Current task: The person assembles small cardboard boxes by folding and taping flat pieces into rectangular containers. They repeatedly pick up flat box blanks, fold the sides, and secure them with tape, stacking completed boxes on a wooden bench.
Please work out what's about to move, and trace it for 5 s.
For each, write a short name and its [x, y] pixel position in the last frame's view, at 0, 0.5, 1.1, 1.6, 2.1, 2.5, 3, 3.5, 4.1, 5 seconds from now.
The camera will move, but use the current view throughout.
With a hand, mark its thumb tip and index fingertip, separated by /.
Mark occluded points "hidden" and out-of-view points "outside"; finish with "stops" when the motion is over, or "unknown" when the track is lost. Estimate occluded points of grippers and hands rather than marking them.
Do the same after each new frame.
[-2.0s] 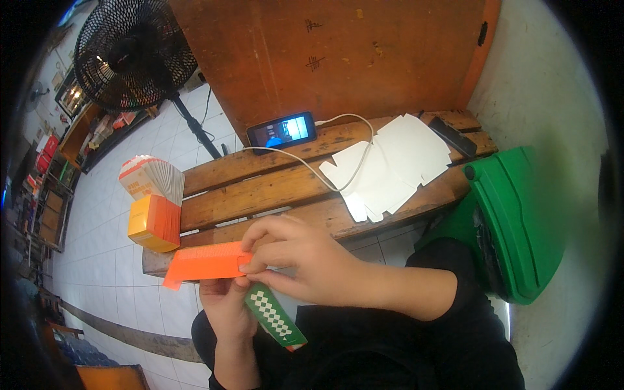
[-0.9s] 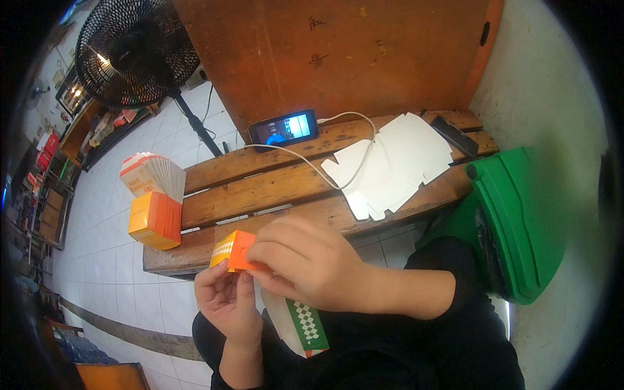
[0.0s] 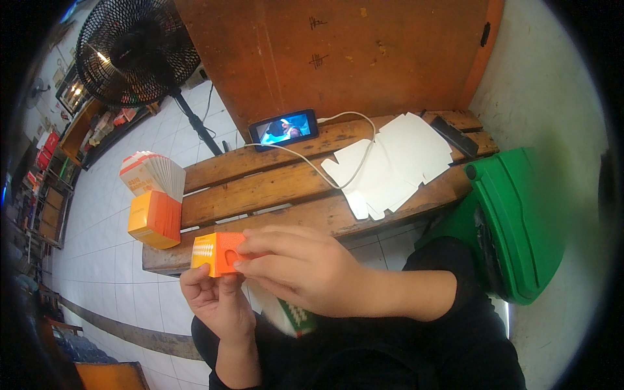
yellow and orange folded cardboard box: [229, 261] [223, 243] [245, 284] [210, 252] [209, 234] [219, 221] [211, 223] [219, 228] [201, 227] [138, 198]
left hand: [227, 280]/[203, 266] [168, 267]/[176, 237] [215, 321]/[213, 285] [133, 275]/[145, 245] [175, 252]/[169, 234] [213, 252]/[191, 230] [226, 255]/[176, 225] [229, 255]/[185, 225] [242, 257]/[171, 226] [169, 215]/[134, 212]
right hand: [253, 281]/[250, 264] [250, 270]/[234, 213] [249, 310]/[245, 279] [270, 263]/[267, 225] [271, 240]/[267, 206] [280, 224]/[267, 198] [269, 240]/[254, 207] [272, 241]/[266, 187] [264, 226]/[252, 173] [158, 172]/[160, 163]

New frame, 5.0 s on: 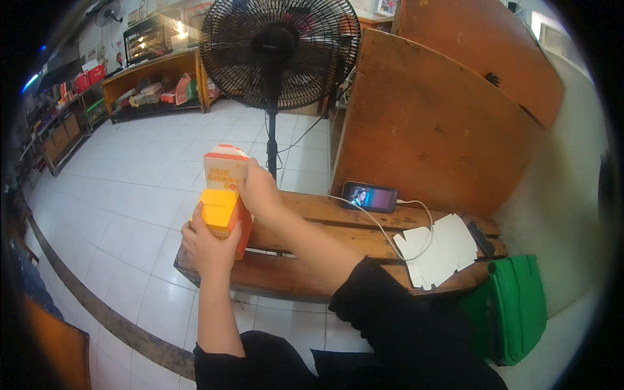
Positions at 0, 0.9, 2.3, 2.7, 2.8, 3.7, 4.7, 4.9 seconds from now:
yellow and orange folded cardboard box: [222, 195] [253, 211] stops
flat white cardboard box blank: [437, 251] [437, 251] [447, 245] [443, 244] [441, 245] [443, 244] [514, 206] [323, 226]
left hand: [237, 226]/[197, 204] [314, 245]/[290, 210] [419, 317]/[419, 281] [416, 316]/[418, 279] [416, 316]/[418, 279] [414, 316]/[419, 279] [378, 252]/[342, 200] [317, 255]/[290, 218]
right hand: [241, 180]/[247, 172] [450, 254]/[471, 238] [479, 228]/[492, 222] [465, 232]/[471, 229] [461, 235]/[470, 232] [474, 232]/[491, 233] [494, 237]/[511, 221] [394, 255]/[400, 236]

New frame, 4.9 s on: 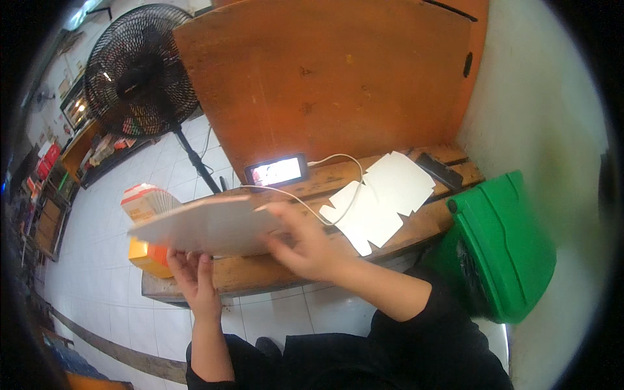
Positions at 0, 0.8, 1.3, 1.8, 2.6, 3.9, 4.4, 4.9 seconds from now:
flat white cardboard box blank: [210, 226] [201, 214] [203, 211] [241, 258] [252, 281] [253, 283] [254, 280] [253, 276]
left hand: [202, 257]/[173, 232] [194, 257]/[173, 236] [199, 258]/[186, 239] [154, 269]/[159, 255] [206, 303]/[193, 296] [292, 295]/[271, 259] [286, 313]/[286, 298] [282, 293]/[280, 286]
right hand: [266, 240]/[259, 218] [260, 250]/[267, 220] [269, 262]/[271, 244] [292, 254]/[278, 230] [284, 244]/[279, 238] [292, 257]/[278, 245] [294, 248]/[279, 236] [293, 249]/[280, 234]

